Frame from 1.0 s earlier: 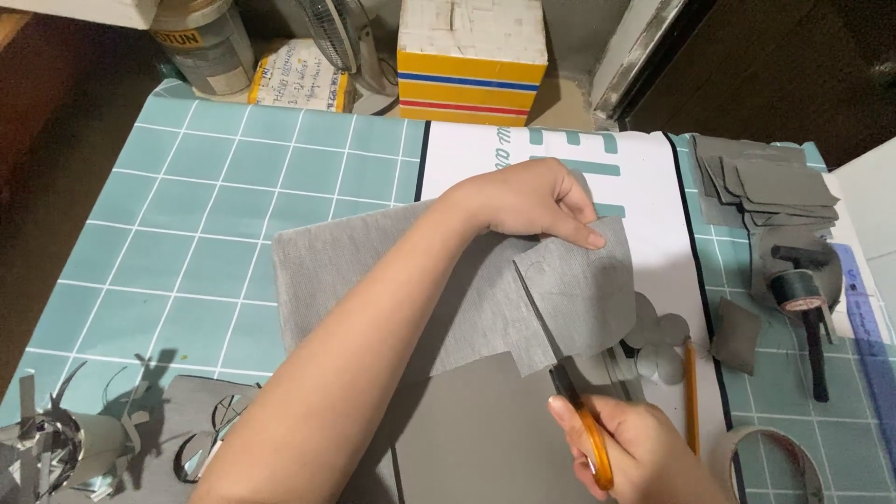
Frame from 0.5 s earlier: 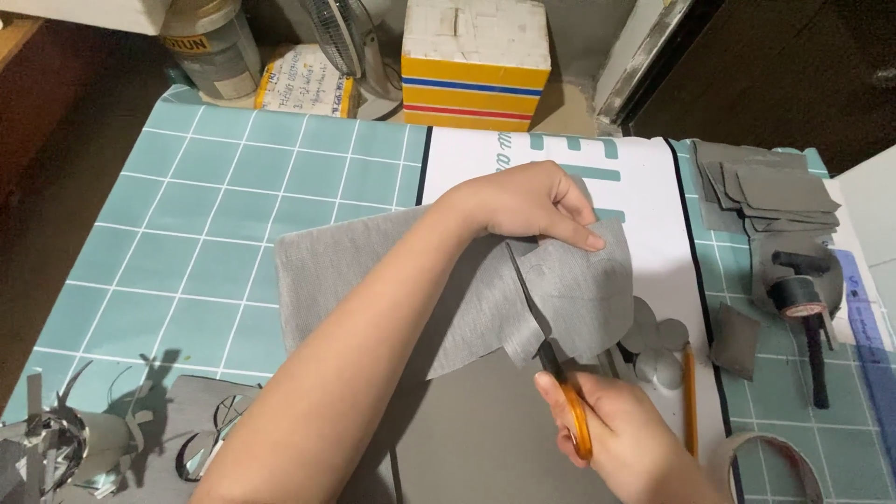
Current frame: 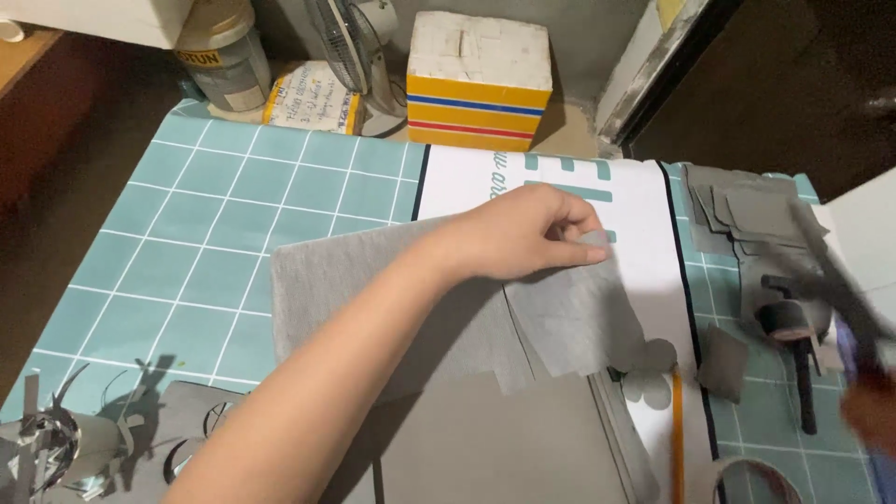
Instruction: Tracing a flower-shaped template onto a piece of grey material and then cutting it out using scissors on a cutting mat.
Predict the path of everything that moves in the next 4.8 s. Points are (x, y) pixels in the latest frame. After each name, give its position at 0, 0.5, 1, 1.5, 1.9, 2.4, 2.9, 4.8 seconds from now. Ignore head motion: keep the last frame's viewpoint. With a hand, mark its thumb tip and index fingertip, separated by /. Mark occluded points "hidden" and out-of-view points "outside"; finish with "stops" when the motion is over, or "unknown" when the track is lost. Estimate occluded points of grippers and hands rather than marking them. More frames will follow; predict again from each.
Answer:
orange-handled scissors: (848, 305) (664, 248) (700, 222) (683, 226) (644, 217) (649, 224) (687, 278) hidden
large folded grey sheet: (451, 364) (458, 343) (453, 340) (454, 336) (460, 342) (461, 348) (477, 403) (349, 153)
small grey rectangular piece: (571, 315) (573, 311) (571, 308) (571, 307) (576, 311) (577, 320) (694, 349) hidden
left hand: (602, 258)/(572, 253) (631, 258)/(621, 244) (636, 258)/(626, 243) (638, 265)/(632, 251) (652, 275)/(647, 255) (651, 283)/(640, 269) (700, 319)/(685, 295) outside
right hand: (825, 399)/(822, 396) (673, 244)/(733, 240) (723, 226)/(750, 215) (685, 226)/(723, 237) (651, 248)/(642, 259) (654, 253)/(653, 258) (676, 285)/(693, 297) unknown

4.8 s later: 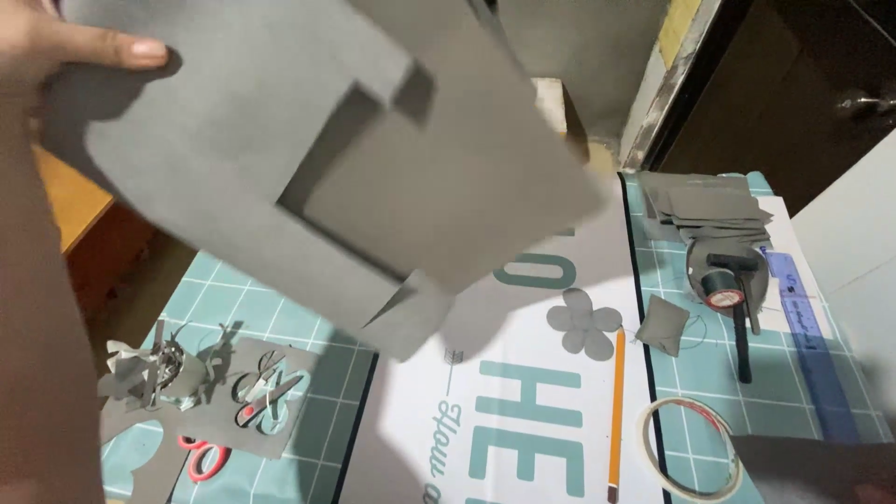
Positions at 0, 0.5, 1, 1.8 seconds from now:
large folded grey sheet: (329, 161) (340, 199) (325, 201) (376, 213)
small grey rectangular piece: hidden hidden (786, 441) (613, 329)
left hand: (177, 74)/(175, 22) (271, 197)/(243, 200) (258, 203)/(236, 196) (539, 280)/(568, 282)

